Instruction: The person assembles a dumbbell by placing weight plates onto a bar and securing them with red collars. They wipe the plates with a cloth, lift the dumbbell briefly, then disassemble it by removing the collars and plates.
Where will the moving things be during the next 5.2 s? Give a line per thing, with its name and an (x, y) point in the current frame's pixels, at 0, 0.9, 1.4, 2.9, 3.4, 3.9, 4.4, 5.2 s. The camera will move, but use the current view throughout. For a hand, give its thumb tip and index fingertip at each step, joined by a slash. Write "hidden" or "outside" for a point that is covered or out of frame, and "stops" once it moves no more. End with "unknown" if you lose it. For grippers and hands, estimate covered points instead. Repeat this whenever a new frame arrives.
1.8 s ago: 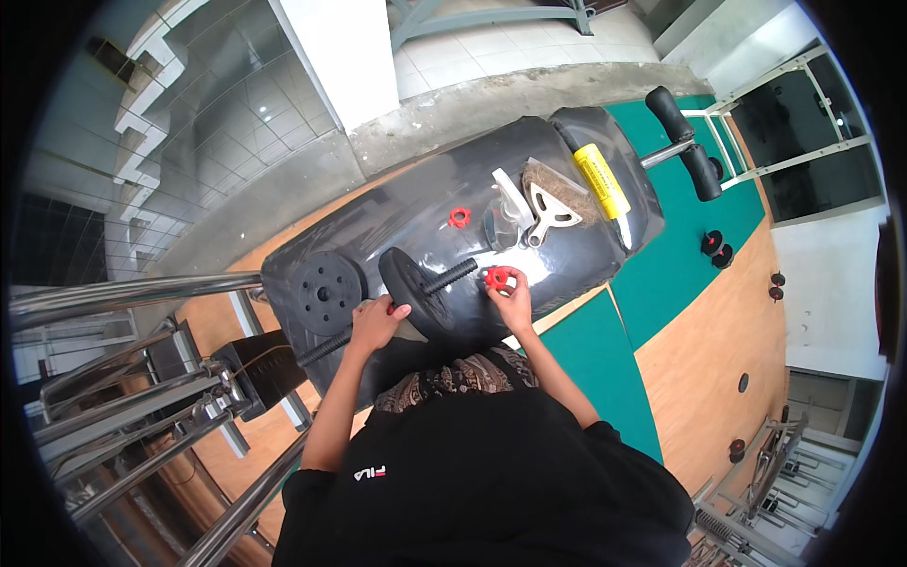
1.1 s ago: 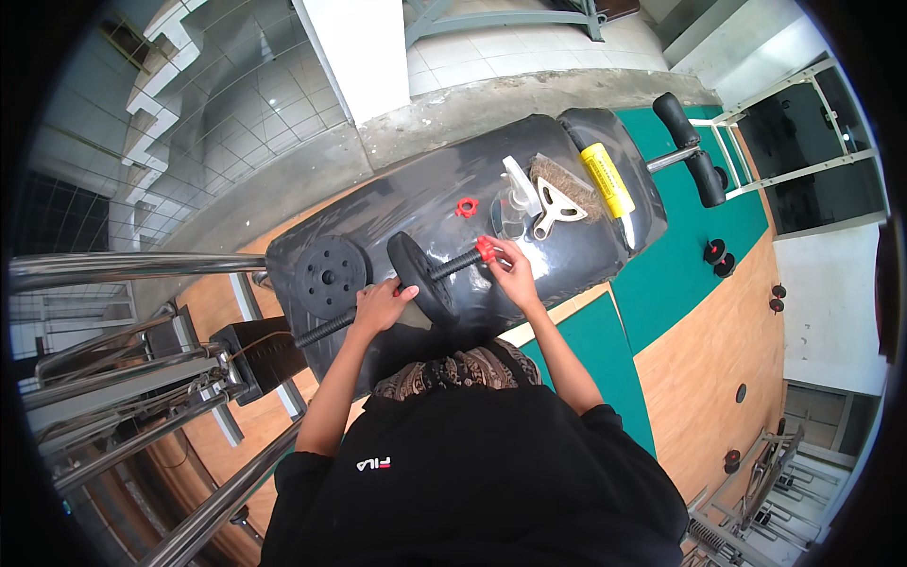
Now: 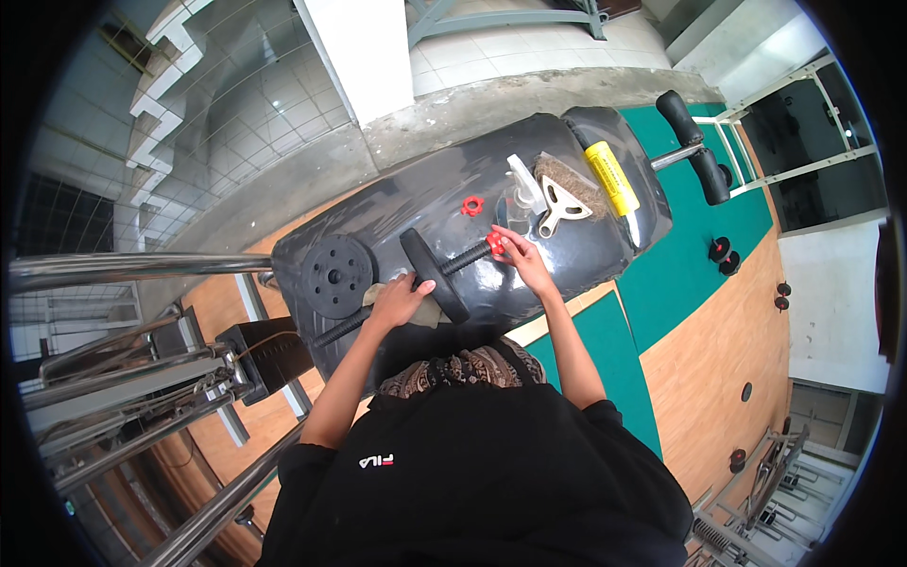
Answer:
red star collar: (495, 244) (496, 251) (489, 251) (471, 256) (461, 261) (452, 267) stops
right hand: (502, 238)/(491, 227) (519, 244)/(504, 239) (519, 253)/(512, 249) (505, 254)/(504, 255) (495, 263)/(499, 258) (482, 267)/(491, 257) (459, 272)/(459, 239) (454, 265)/(455, 251)

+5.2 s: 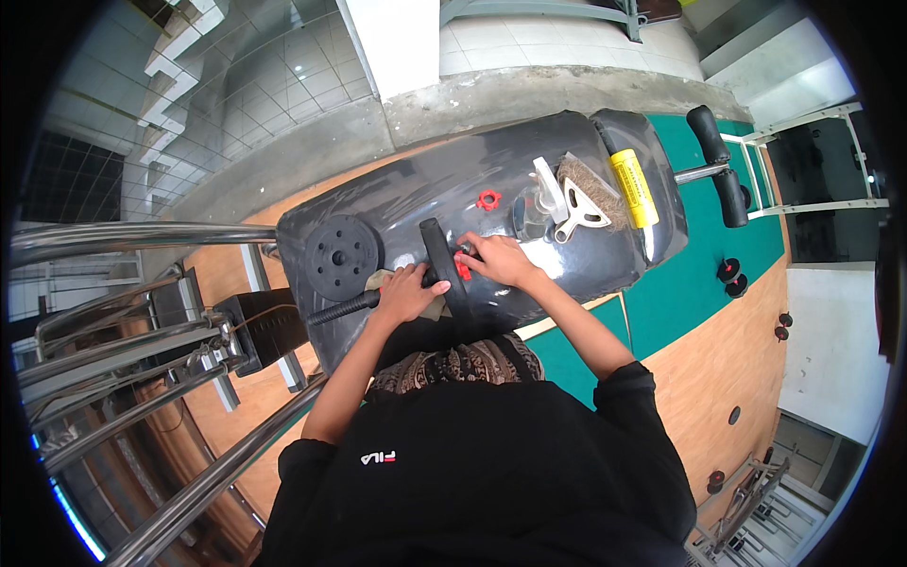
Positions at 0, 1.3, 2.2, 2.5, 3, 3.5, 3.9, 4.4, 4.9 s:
dumbbell bar with black plate: (444, 269) (452, 276) (458, 280) (459, 279) (449, 274) (445, 277) (457, 278) (458, 275) (444, 226)
red star collar: (462, 265) (470, 271) (476, 272) (476, 271) (465, 266) (462, 271) (475, 272) (476, 268) (453, 206)
left hand: (451, 285)/(423, 269) (452, 302)/(432, 277) (445, 295)/(429, 278) (446, 294)/(429, 277) (437, 290)/(425, 280) (437, 296)/(425, 282) (444, 295)/(429, 277) (448, 295)/(433, 278) (444, 248)/(435, 257)
right hand: (463, 260)/(466, 244) (470, 268)/(475, 262) (475, 271)/(481, 267) (474, 267)/(479, 264) (470, 276)/(472, 259) (464, 270)/(474, 262) (471, 268)/(479, 267) (474, 268)/(479, 265) (514, 282)/(515, 265)

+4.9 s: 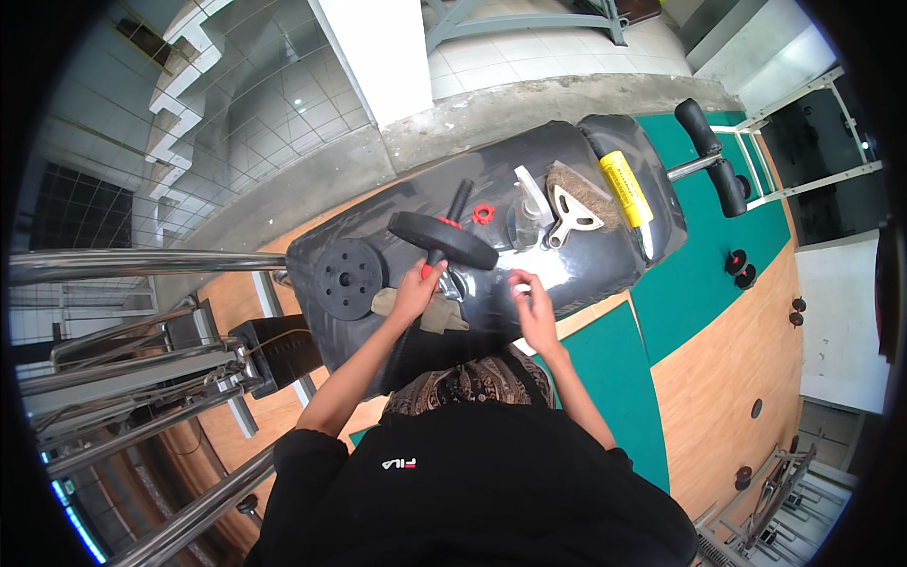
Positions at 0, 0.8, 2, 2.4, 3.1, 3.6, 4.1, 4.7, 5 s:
dumbbell bar with black plate: (442, 242) (446, 230) (442, 235) (437, 239) (437, 246) (456, 250) (468, 262) (466, 269) (461, 269)
red star collar: (449, 223) (435, 215) (431, 218) (425, 224) (423, 231) (445, 230) (457, 243) (453, 251) (448, 252)
left hand: (444, 263)/(437, 273) (458, 234)/(446, 243) (465, 272)/(445, 252) (461, 271)/(439, 252) (451, 283)/(438, 261) (476, 298)/(460, 266) (449, 309)/(448, 296) (354, 296)/(324, 315) (341, 289)/(329, 311)
right hand: (512, 289)/(512, 273) (488, 314)/(498, 301) (462, 297)/(477, 270) (453, 287)/(464, 263) (437, 272)/(435, 262) (458, 278)/(454, 266) (466, 288)/(465, 290) (466, 292)/(462, 293) (455, 288)/(456, 277)

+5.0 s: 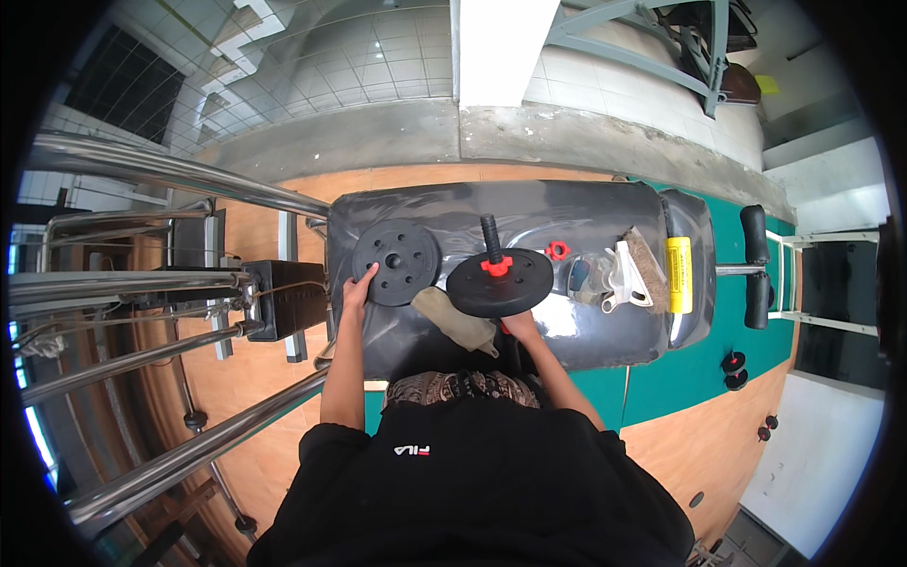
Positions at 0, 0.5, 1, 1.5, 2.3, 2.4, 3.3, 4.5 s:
dumbbell bar with black plate: (500, 285) (486, 285) (479, 288) (488, 253) stops
red star collar: (496, 265) (481, 268) (471, 269) (479, 237) stops
black weight plate with holes: (394, 262) (383, 250) (342, 263) (341, 285) (352, 291) (350, 299) (380, 376) (378, 319)
clear spray bottle: (602, 275) (602, 275) (602, 275) (602, 275) (602, 275) (602, 275) (602, 275) (529, 378)
left hand: (378, 263)/(355, 277) (358, 247)/(348, 249) (308, 266)/(310, 267) (303, 295)/(304, 291) (305, 303)/(308, 294) (302, 312)/(307, 301) (348, 374)/(348, 371) (356, 316)/(352, 305)
right hand: (493, 305)/(496, 293) (482, 310)/(487, 293) (476, 309)/(481, 297) (488, 273)/(504, 268) (516, 303)/(540, 283) (528, 313)/(542, 300) (453, 330)/(434, 305) (496, 374)/(490, 364)

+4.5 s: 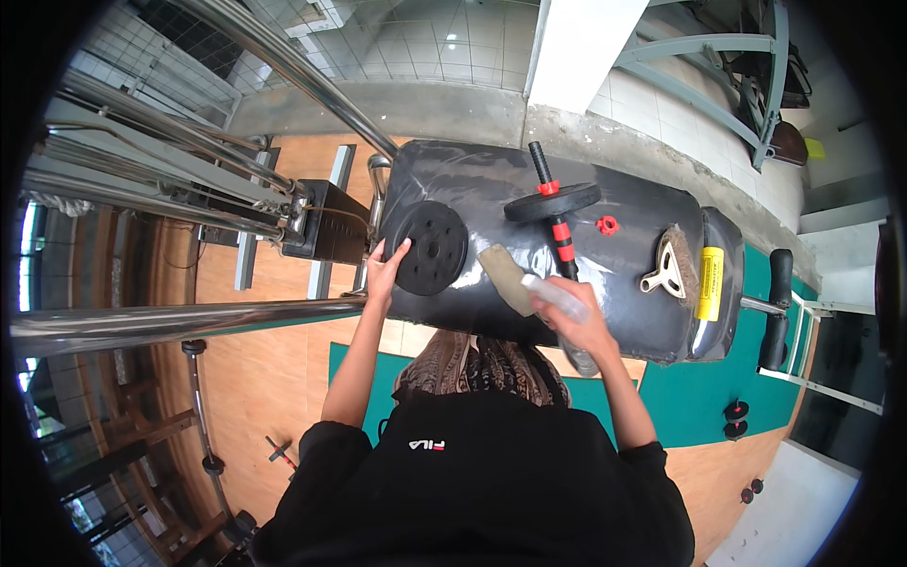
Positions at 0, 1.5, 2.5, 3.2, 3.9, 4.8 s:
clear spray bottle: (570, 323) (521, 306) (537, 300) (638, 254) (630, 258) (630, 258)
olive cloth: (506, 278) (506, 278) (506, 278) (506, 278) (504, 275) (425, 278)
left hand: (407, 241)/(402, 235) (362, 234)/(397, 232) (394, 249)/(394, 238) (397, 272)/(401, 261) (378, 248)/(409, 251) (384, 243)/(395, 249)
right hand: (541, 307)/(536, 299) (499, 263)/(497, 273) (511, 261)/(509, 260) (634, 243)/(637, 229) (496, 292)/(512, 258) (412, 281)/(392, 272)

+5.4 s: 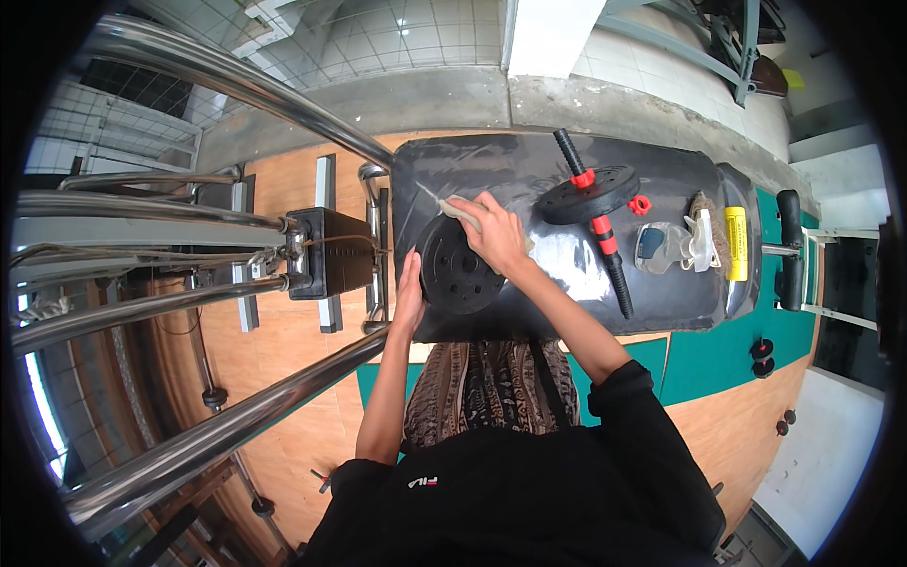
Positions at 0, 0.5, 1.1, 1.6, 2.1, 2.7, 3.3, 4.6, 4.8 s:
black weight plate with holes: (462, 265) (456, 264) (462, 263) (459, 268) (461, 267) (461, 268) (464, 267) (494, 273) (495, 260)
olive cloth: (472, 220) (466, 240) (467, 314) (493, 289) (507, 260) (460, 281) (455, 244) (511, 229) (500, 289)
left hand: (411, 254)/(419, 245) (412, 251)/(420, 244) (414, 258)/(420, 248) (415, 267)/(422, 258) (420, 267)/(425, 257) (422, 275)/(417, 260) (459, 288)/(427, 254) (503, 299)/(470, 264) (514, 303)/(480, 270)
right hand: (464, 229)/(448, 209) (458, 246)/(442, 226) (463, 322)/(443, 304) (488, 294)/(472, 273) (504, 257)/(493, 235) (466, 276)/(454, 254) (450, 245)/(429, 230) (499, 252)/(478, 233) (495, 296)/(471, 282)

